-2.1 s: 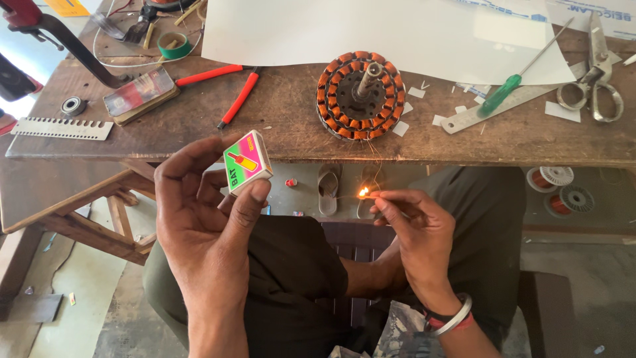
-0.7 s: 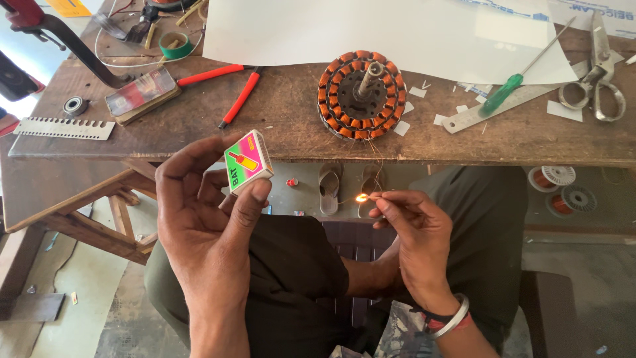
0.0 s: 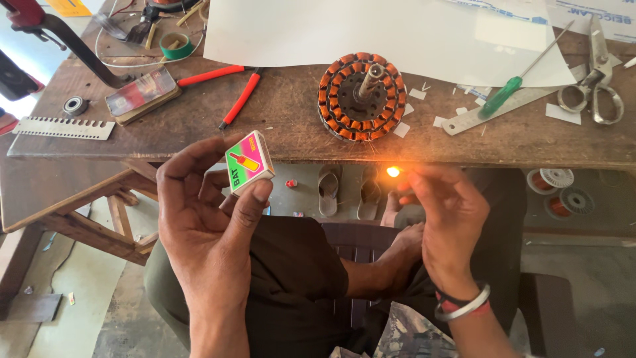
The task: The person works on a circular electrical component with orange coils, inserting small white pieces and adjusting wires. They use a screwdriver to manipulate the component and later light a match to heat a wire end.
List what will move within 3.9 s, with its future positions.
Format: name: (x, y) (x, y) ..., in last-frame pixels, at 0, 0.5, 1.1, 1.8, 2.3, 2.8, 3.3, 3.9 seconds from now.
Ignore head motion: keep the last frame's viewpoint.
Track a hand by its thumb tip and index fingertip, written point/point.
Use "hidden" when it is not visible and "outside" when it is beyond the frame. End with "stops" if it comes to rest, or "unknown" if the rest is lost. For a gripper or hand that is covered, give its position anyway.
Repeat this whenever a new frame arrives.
wooden matchstick: (399, 172) (375, 144) (376, 143) (378, 151) (385, 152) (386, 156) (387, 156) (391, 165)
right hand: (415, 178)/(419, 170) (391, 151)/(390, 143) (389, 151)/(390, 143) (391, 161)/(393, 152) (397, 162)/(400, 153) (396, 166)/(399, 156) (398, 165)/(399, 157) (402, 177)/(403, 167)

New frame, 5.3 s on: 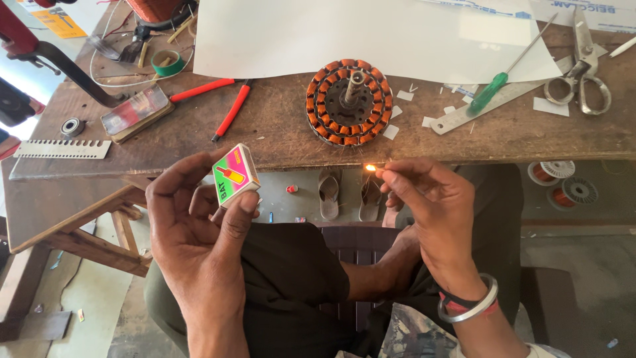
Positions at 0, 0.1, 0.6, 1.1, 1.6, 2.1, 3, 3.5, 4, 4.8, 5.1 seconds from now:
wooden matchstick: (377, 168) (378, 165) (376, 174) (375, 181) (374, 183) (371, 184) (348, 160) (344, 159) (342, 160) (346, 154) (347, 151)
right hand: (389, 179)/(389, 167) (390, 177)/(390, 166) (387, 183)/(385, 174) (384, 191)/(384, 181) (385, 192)/(383, 184) (384, 194)/(380, 184) (358, 164)/(376, 145) (354, 165)/(369, 145) (353, 164)/(365, 146) (356, 159)/(369, 142) (357, 155)/(368, 139)

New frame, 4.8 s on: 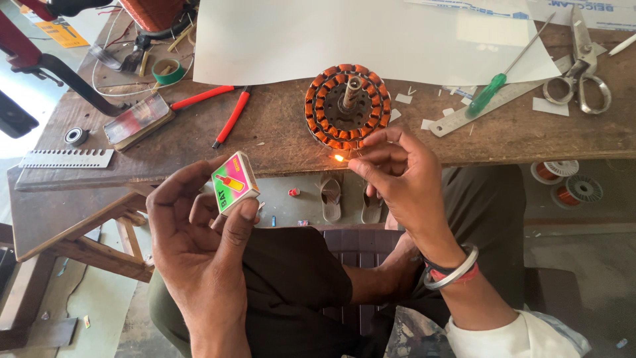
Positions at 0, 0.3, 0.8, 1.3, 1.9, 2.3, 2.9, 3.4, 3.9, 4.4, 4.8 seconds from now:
green and pink matchbox: (235, 182) (234, 183) (234, 182) (235, 183) (234, 184) (234, 183) (234, 181) (246, 154) (263, 119) stops
wooden matchstick: (345, 159) (346, 156) (348, 151) (349, 149) (348, 153) (346, 154) (324, 202) hidden hidden hidden hidden
left hand: (254, 205)/(200, 171) (254, 204)/(200, 172) (255, 204)/(201, 170) (257, 204)/(202, 171) (256, 203)/(201, 170) (255, 204)/(202, 170) (253, 205)/(198, 173) (262, 182)/(203, 137) (277, 111)/(262, 66) (337, 158)/(363, 130) (344, 193)/(354, 180)
right hand: (355, 164)/(367, 147) (356, 160)/(366, 144) (358, 158)/(370, 138) (356, 155)/(368, 137) (358, 158)/(368, 140) (354, 158)/(366, 140) (334, 204)/(342, 191) (373, 218)/(363, 210) (406, 196)/(406, 165) (358, 167)/(350, 154) (383, 194)/(380, 179)

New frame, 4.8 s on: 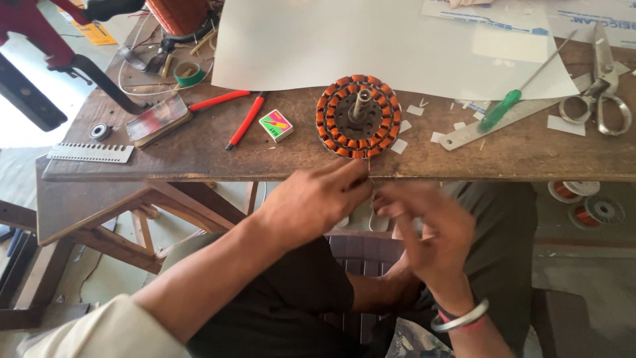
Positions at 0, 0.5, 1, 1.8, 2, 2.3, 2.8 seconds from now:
left hand: (348, 202)/(359, 189) (355, 206)/(381, 185) (348, 191)/(371, 174) (341, 201)/(356, 188) (336, 219)/(353, 198) (336, 251)/(360, 217) (335, 204)/(362, 178)
right hand: (386, 205)/(383, 190) (362, 183)/(352, 166) (380, 171)/(377, 136) (385, 210)/(371, 194) (393, 188)/(382, 172) (361, 184)/(355, 174) (368, 224)/(362, 214)

